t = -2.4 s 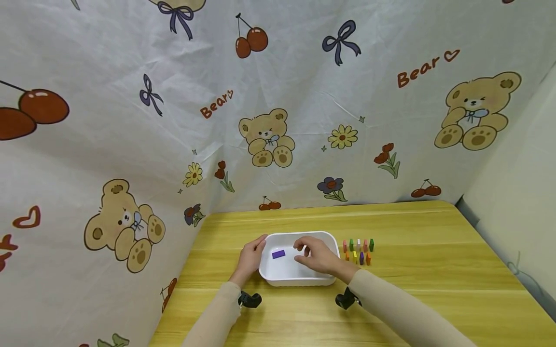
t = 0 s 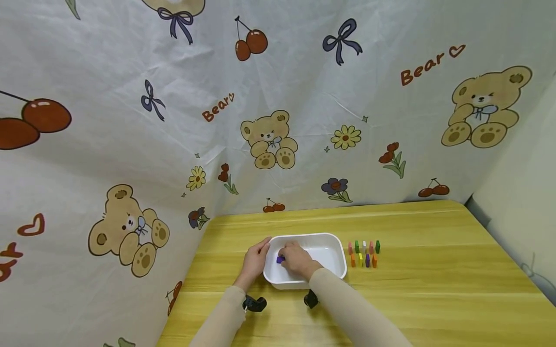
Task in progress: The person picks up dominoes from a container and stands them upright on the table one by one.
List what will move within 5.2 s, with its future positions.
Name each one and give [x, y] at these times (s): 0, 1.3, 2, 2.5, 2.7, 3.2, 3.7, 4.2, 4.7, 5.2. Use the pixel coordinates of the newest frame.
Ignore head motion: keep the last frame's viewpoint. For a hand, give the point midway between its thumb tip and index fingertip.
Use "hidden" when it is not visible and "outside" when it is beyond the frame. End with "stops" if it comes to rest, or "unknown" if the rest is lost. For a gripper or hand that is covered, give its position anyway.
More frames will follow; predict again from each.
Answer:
purple domino: [281, 258] [286, 256] [291, 264] [304, 263] [308, 263] [320, 264] [330, 261] [343, 262] [361, 255] [381, 251]
right hand: [284, 262] [287, 259] [293, 268] [305, 268] [310, 267] [322, 268] [331, 267] [346, 266] [362, 258] [383, 253]

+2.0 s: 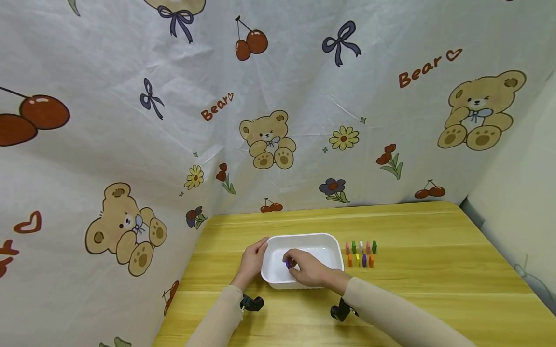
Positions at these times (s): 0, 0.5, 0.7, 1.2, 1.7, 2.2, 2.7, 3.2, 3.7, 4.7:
purple domino: [288, 264] [302, 263] [306, 262] [318, 264] [328, 261] [340, 261] [358, 255] [378, 251] [384, 253] [378, 258]
right hand: [290, 268] [303, 267] [308, 267] [320, 268] [329, 266] [343, 266] [360, 258] [380, 253] [387, 255] [382, 261]

